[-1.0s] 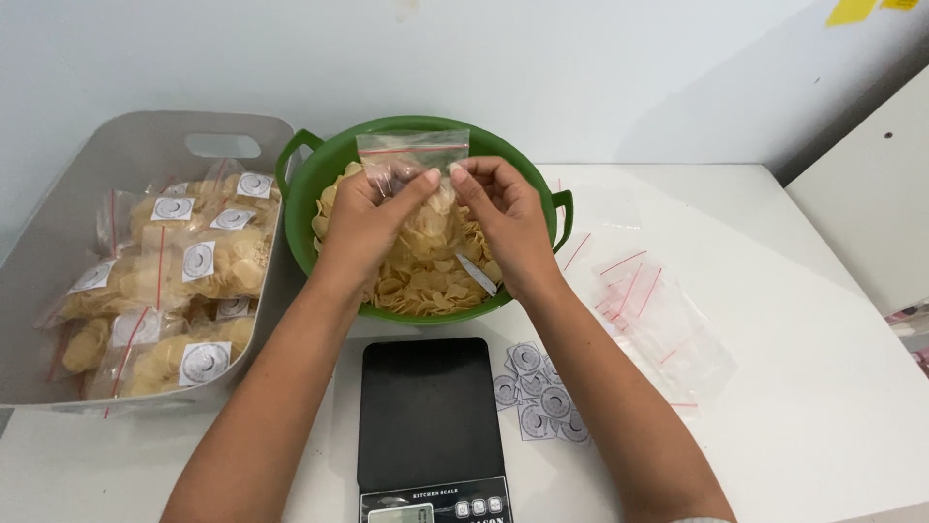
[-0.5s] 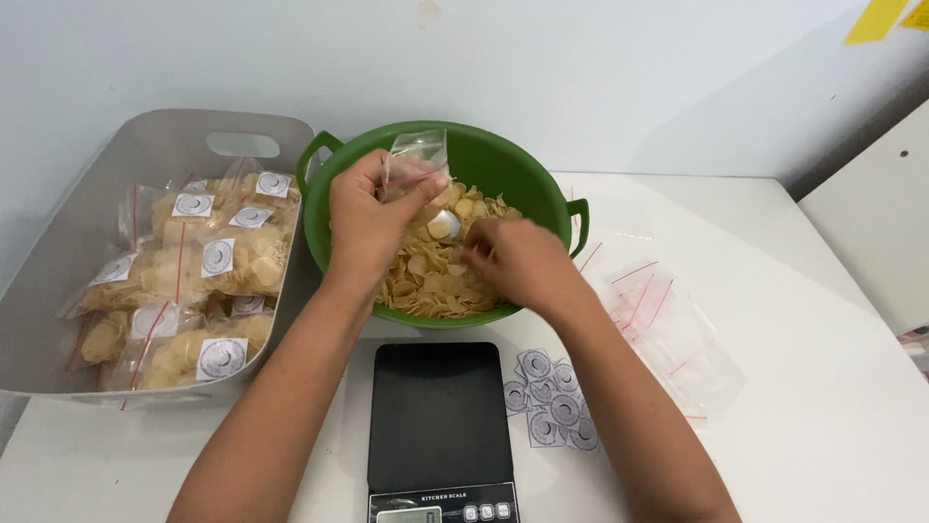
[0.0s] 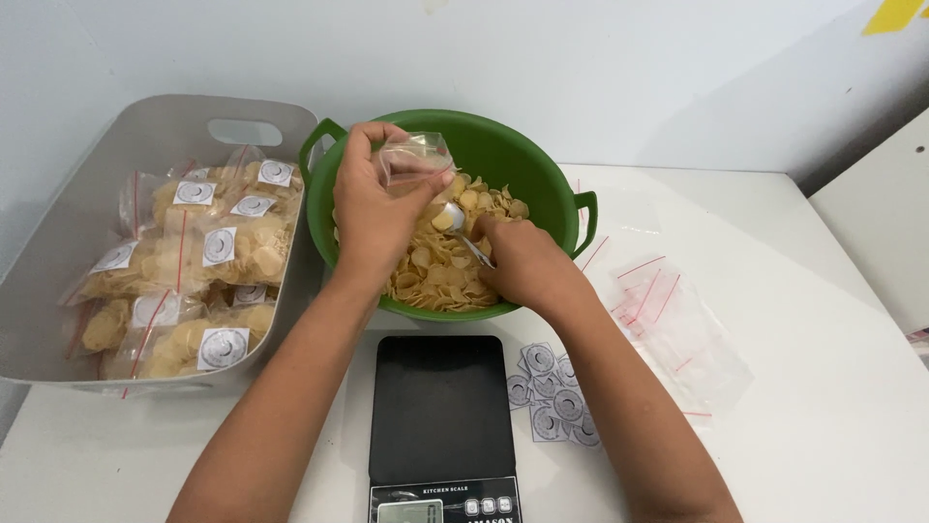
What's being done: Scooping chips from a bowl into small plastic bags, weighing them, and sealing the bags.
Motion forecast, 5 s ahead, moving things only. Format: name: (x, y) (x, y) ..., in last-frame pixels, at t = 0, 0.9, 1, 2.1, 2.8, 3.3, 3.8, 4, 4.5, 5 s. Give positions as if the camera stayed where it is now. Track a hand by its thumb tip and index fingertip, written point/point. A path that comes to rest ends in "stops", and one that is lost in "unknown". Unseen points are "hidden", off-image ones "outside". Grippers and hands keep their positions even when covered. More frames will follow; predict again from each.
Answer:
clear zip bag with red seal: (418, 174) (405, 158) (406, 162) (463, 215) (431, 190) (472, 198) (492, 189) (492, 202) (457, 182) (453, 187)
metal spoon: (467, 240) (474, 236) (471, 233) (503, 204) (477, 247) (488, 251) (512, 259) stops
left hand: (445, 178)/(400, 141) (391, 137)/(405, 144) (389, 148)/(408, 138) (459, 212)/(473, 180) (392, 160)/(433, 130) (470, 164)/(456, 91) (495, 224)/(493, 190) (486, 239)/(484, 202) (496, 189)/(479, 168) (478, 167)/(468, 164)
right hand: (487, 274)/(481, 245) (494, 228)/(515, 227) (498, 222)/(522, 223) (523, 207)/(558, 203) (498, 249)/(508, 238) (441, 218)/(428, 175) (479, 167)/(476, 150) (483, 165)/(485, 150) (499, 204)/(510, 183) (538, 239)/(544, 222)

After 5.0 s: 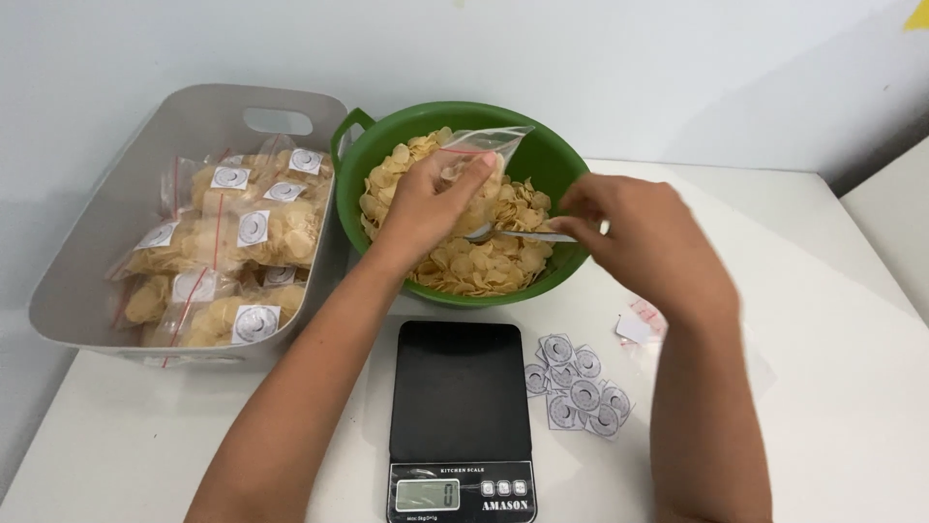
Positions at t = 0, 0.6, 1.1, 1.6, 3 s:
clear zip bag with red seal: (476, 177) (475, 172) (495, 192) (556, 274) (548, 297)
paper label with round logo: (556, 349) (556, 349) (596, 325) (674, 229) (571, 310)
left hand: (501, 157)/(491, 155) (506, 196)/(486, 159) (534, 233)/(513, 174) (565, 322)/(584, 252) (587, 362)/(584, 280)
right hand: (559, 230)/(565, 214) (563, 353)/(557, 324) (602, 332)/(590, 322) (663, 242)/(691, 211) (564, 336)/(583, 304)

